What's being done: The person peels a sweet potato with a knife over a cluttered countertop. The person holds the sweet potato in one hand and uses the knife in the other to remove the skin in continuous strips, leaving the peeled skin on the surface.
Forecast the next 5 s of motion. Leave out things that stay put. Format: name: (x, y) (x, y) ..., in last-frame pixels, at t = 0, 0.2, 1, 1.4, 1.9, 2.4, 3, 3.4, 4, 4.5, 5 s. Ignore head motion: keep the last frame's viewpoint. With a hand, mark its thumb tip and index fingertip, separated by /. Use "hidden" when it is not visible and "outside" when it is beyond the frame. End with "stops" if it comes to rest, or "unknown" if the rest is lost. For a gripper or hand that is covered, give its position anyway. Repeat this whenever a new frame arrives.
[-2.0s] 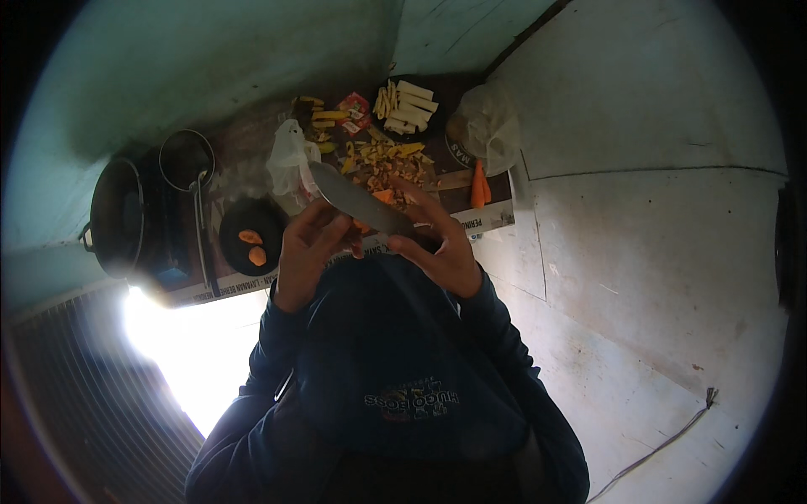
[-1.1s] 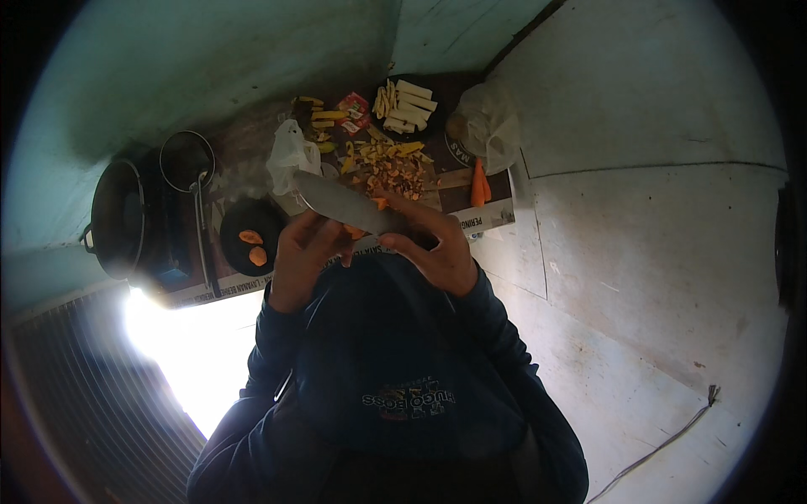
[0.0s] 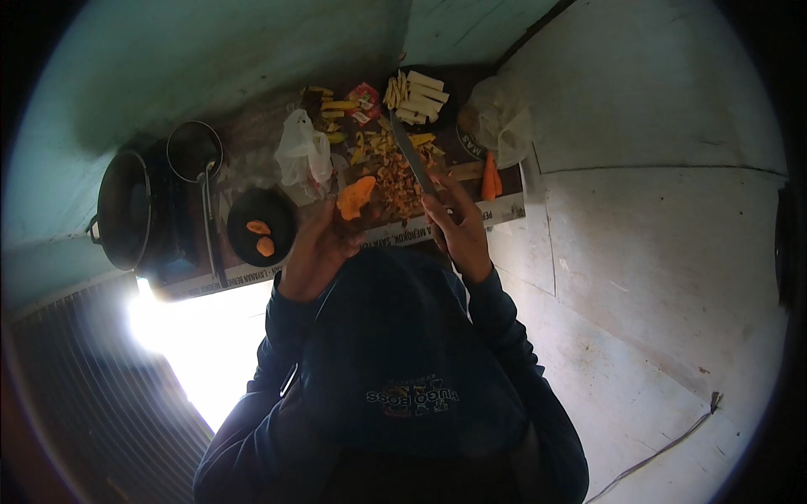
large kitchen knife: (417, 168) (412, 174) (360, 220) (363, 219) (373, 218) (398, 206) (411, 181) (418, 179) (367, 226) (361, 237) (357, 249)
partly peeled sweet potato: (353, 203) (360, 200) (378, 209) (379, 206) (383, 211) (373, 236) (366, 197) (364, 198) (384, 192) (382, 211) (372, 224)
left hand: (323, 198)/(358, 192) (334, 200)/(366, 194) (346, 219)/(369, 216) (344, 213)/(368, 213) (348, 215)/(374, 216) (347, 216)/(378, 221) (340, 201)/(359, 213) (342, 202)/(355, 203) (354, 209)/(353, 191) (349, 224)/(360, 198) (333, 233)/(356, 211)
right hand: (425, 200)/(427, 175) (416, 208)/(422, 173) (386, 249)/(394, 176) (386, 248)/(396, 179) (401, 245)/(401, 185) (412, 232)/(409, 192) (425, 209)/(437, 171) (426, 211)/(434, 172) (390, 258)/(405, 169) (390, 267)/(388, 193) (387, 277)/(374, 206)

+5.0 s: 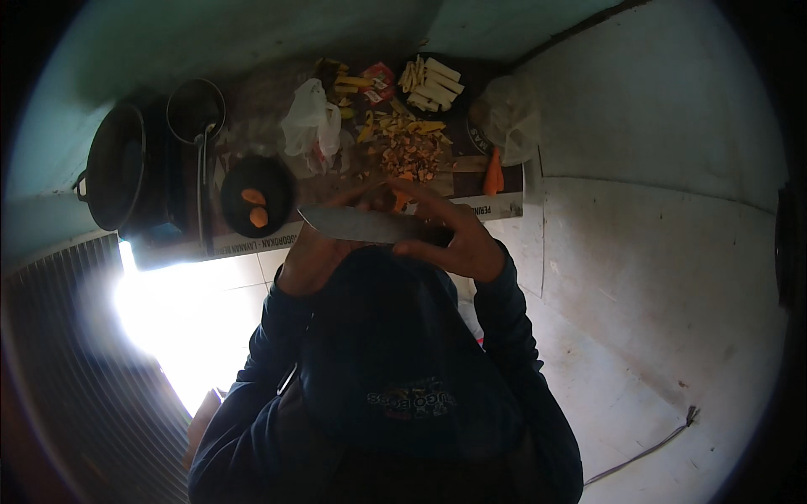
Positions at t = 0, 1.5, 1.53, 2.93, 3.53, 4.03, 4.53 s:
large kitchen knife: (371, 226) (383, 251) (384, 251) (386, 207) (378, 210) (386, 214) (378, 200)
partly peeled sweet potato: (388, 202) (395, 226) (396, 226) (383, 185) (379, 188) (378, 196) (387, 188)
left hand: (349, 206)/(371, 187) (368, 225)/(385, 211) (370, 225)/(386, 211) (381, 209)/(373, 185) (369, 208)/(369, 185) (376, 214)/(379, 200) (387, 220)/(376, 200)
right hand: (398, 258)/(394, 183) (408, 276)/(408, 205) (410, 276)/(409, 206) (416, 230)/(401, 168) (410, 229)/(394, 177) (417, 234)/(403, 188) (406, 224)/(393, 186)

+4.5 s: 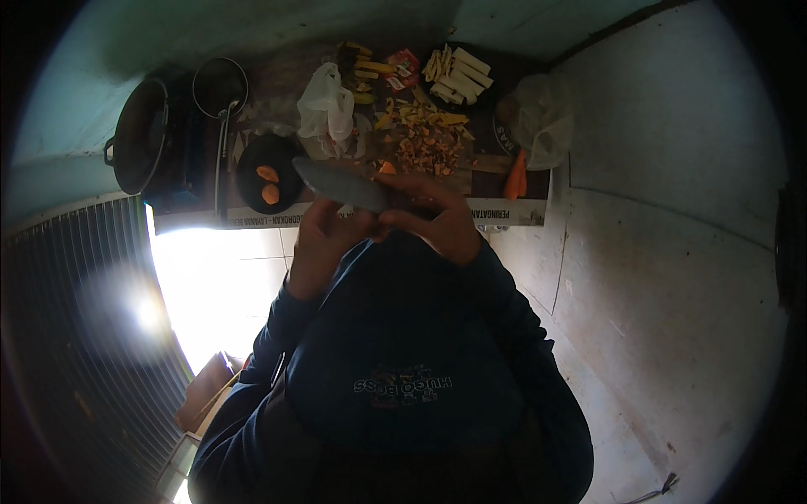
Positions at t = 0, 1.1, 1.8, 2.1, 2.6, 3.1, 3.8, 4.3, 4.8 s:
large kitchen knife: (361, 192) (429, 132) (428, 134) (433, 137) (392, 173) (354, 227) (348, 218) (337, 205) (337, 204)
partly peeled sweet potato: (376, 180) hidden hidden hidden (345, 185) (378, 187) (367, 184) (359, 177) (359, 174)
right hand: (387, 220)/(379, 178) (438, 164)/(444, 130) (438, 166)/(443, 135) (444, 170)/(447, 140) (408, 210)/(413, 150) (385, 260)/(383, 169) (376, 249)/(378, 171) (364, 238)/(369, 168) (363, 241)/(364, 173)

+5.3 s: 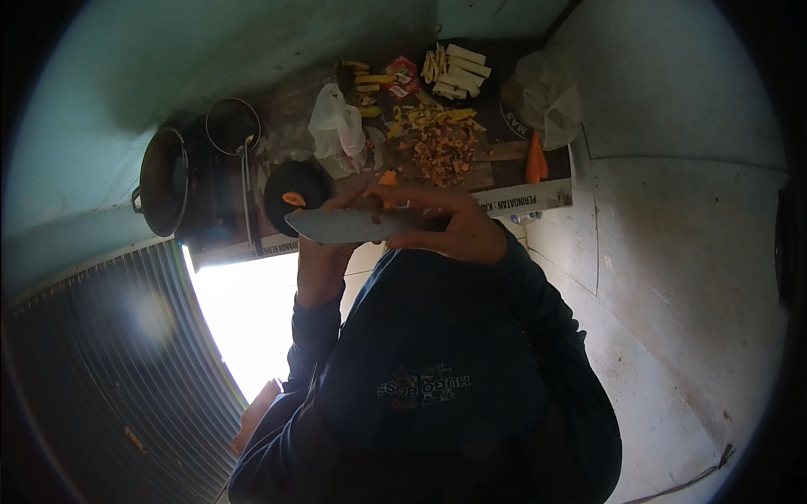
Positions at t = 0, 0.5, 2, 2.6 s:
large kitchen knife: (361, 226) (365, 229) (419, 134) (429, 140)
partly peeled sweet potato: (380, 194) (381, 198) (355, 171) (370, 165)
left hand: (358, 222)/(363, 194) (355, 219)/(368, 192) (339, 193)/(343, 166) (351, 185)/(353, 155)
right hand: (395, 249)/(375, 192) (403, 250)/(380, 197) (436, 161)/(438, 144) (443, 171)/(446, 143)

